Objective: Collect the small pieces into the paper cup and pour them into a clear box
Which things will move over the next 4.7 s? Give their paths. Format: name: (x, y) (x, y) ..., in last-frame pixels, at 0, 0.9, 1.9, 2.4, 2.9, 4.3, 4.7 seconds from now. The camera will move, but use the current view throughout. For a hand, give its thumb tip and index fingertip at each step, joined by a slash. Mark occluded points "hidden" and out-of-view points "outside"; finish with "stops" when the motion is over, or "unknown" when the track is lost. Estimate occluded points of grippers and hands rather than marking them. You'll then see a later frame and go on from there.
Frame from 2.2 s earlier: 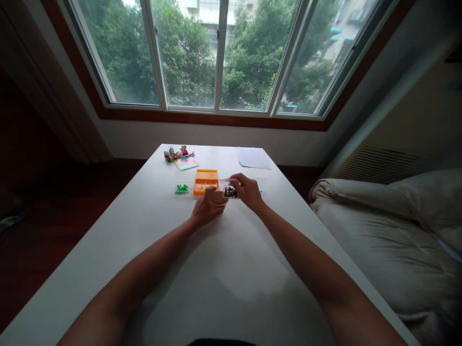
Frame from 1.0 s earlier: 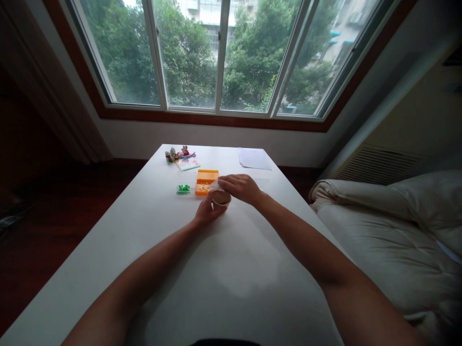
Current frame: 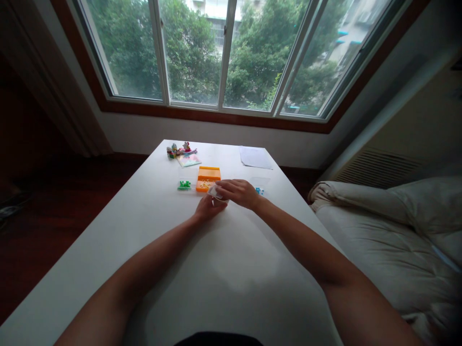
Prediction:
small clear plastic box: (216, 191) (231, 181) (238, 181) (231, 184) stops
clear hinged plastic box: (260, 186) (260, 186) (260, 186) (260, 186) (251, 190) (218, 196) (222, 192)
right hand: (223, 194)/(217, 193) (240, 178)/(235, 175) (244, 178)/(242, 177) (262, 179)/(261, 174) (260, 187)/(261, 187) (226, 195)/(219, 190) (232, 188)/(225, 185)

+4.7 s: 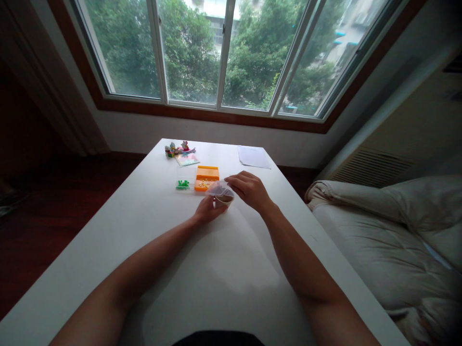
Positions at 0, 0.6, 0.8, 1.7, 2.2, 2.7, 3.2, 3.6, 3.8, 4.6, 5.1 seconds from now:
clear hinged plastic box: (220, 190) (254, 186) (250, 183) (255, 181) stops
orange plastic case: (206, 178) (208, 179) (209, 179) (225, 174) (237, 173) (244, 173) (231, 173) (221, 195) (223, 195) (235, 181) (224, 184)
left hand: (226, 207)/(223, 196) (206, 190)/(205, 181) (203, 194)/(202, 188) (213, 187)/(214, 185) (222, 195)/(225, 188) (230, 207)/(226, 189) (230, 206)/(224, 200) unknown
right hand: (230, 187)/(223, 184) (262, 182)/(261, 182) (259, 184)/(260, 179) (239, 174)/(235, 177) (249, 172)/(247, 172) (255, 167)/(253, 171) (240, 174)/(237, 172) (233, 184)/(227, 179) (234, 184)/(228, 179) (245, 181)/(244, 177) (230, 190)/(228, 182)

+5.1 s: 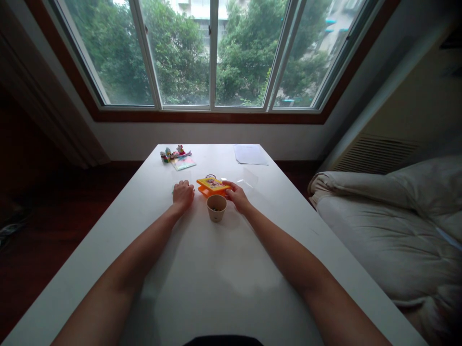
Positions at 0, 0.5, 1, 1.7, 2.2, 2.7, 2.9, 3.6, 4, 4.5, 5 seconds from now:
brown paper cup: (217, 209) (217, 209) (217, 209) (217, 209) (217, 209) (217, 209) (217, 209) (217, 209) (212, 205) (207, 202) (193, 194)
clear box for green pieces: (176, 187) (176, 187) (176, 187) (176, 187) (178, 187) (187, 188) (189, 185) (219, 183) (210, 198) (220, 172) (207, 177)
left hand: (193, 190)/(194, 191) (195, 190)/(195, 192) (197, 194)/(198, 195) (213, 197)/(216, 198) (180, 187)/(179, 185) (190, 196)/(184, 195) (195, 193)/(189, 193) (219, 203)/(215, 190) unknown
right hand: (224, 190)/(222, 183) (228, 193)/(224, 185) (222, 201)/(218, 191) (227, 195)/(224, 191) (225, 196)/(221, 192) (223, 196)/(219, 190) (225, 191)/(221, 189) (231, 170)/(227, 179) (217, 195)/(220, 194) (229, 173)/(227, 174) (212, 181)/(211, 173)

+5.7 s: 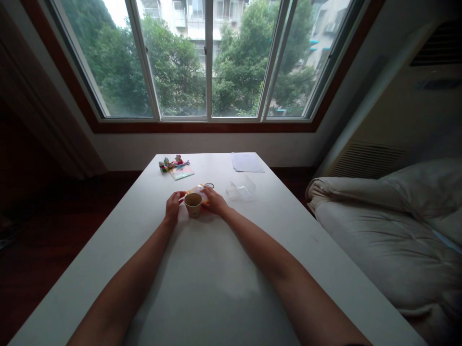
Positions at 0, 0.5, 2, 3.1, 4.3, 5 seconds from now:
brown paper cup: (193, 205) (188, 216) stops
small clear plastic box: (236, 190) (236, 190) (236, 190) hidden (203, 197) (181, 198)
clear hinged plastic box: (247, 187) (247, 187) (247, 187) hidden (206, 193) (180, 194)
orange plastic case: (201, 199) hidden (194, 202) (166, 201) (157, 202) (144, 203)
clear box for green pieces: (196, 192) hidden (190, 198) (169, 196) (160, 197) (148, 196)
right hand: (201, 204)/(200, 192) (215, 192)/(215, 185) (217, 210)/(219, 206) (239, 182)/(241, 174) (212, 200)/(212, 193) (192, 206)/(185, 197)

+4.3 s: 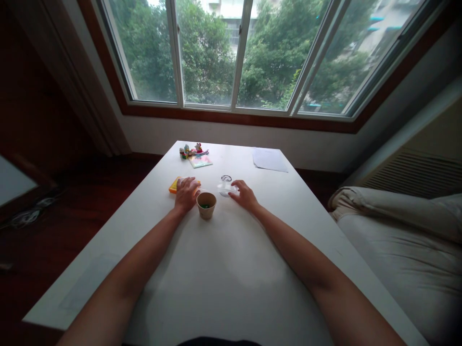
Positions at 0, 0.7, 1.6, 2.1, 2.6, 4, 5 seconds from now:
brown paper cup: (206, 206) (206, 206) (206, 206) (206, 206) (221, 197) (229, 185) (230, 183)
small clear plastic box: (224, 188) (201, 187) (187, 195) (187, 195) (187, 193) (214, 192) (224, 193)
clear hinged plastic box: (229, 185) (203, 182) (190, 190) stops
orange plastic case: (182, 187) (168, 186) stops
clear box for green pieces: (186, 183) (173, 180) stops
left hand: (198, 191)/(201, 186) (200, 192)/(201, 184) (162, 204)/(169, 193) (129, 261)/(139, 236) (188, 197)/(193, 194) (205, 181)/(214, 191) (223, 200)/(217, 185)
right hand: (232, 193)/(232, 185) (211, 195)/(204, 185) (216, 188)/(210, 191) (217, 210)/(211, 190) (218, 204)/(220, 191) (233, 192)/(234, 184) (225, 205)/(231, 186)

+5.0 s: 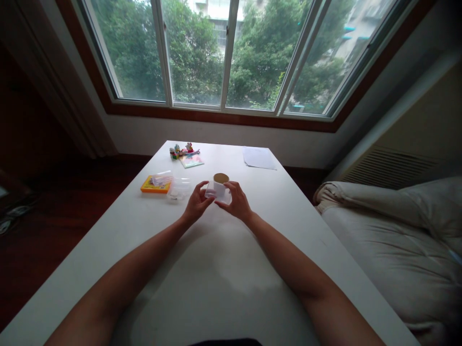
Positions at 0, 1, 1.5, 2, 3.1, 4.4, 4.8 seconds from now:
brown paper cup: (221, 183) (221, 183) (221, 183) (221, 183) (221, 183) hidden (212, 191)
small clear plastic box: (215, 191) (219, 191) (223, 189) (219, 192) (220, 194) (202, 189) (203, 193)
left hand: (214, 199)/(209, 184) (207, 191)/(210, 184) (209, 194)/(212, 191) (207, 193)/(210, 189) (211, 202)/(209, 183) (208, 197)/(199, 182) (211, 201)/(204, 184)
right hand: (217, 203)/(222, 184) (223, 196)/(225, 189) (234, 185)/(227, 190) (229, 191)/(225, 191) (234, 185)/(228, 188) unknown

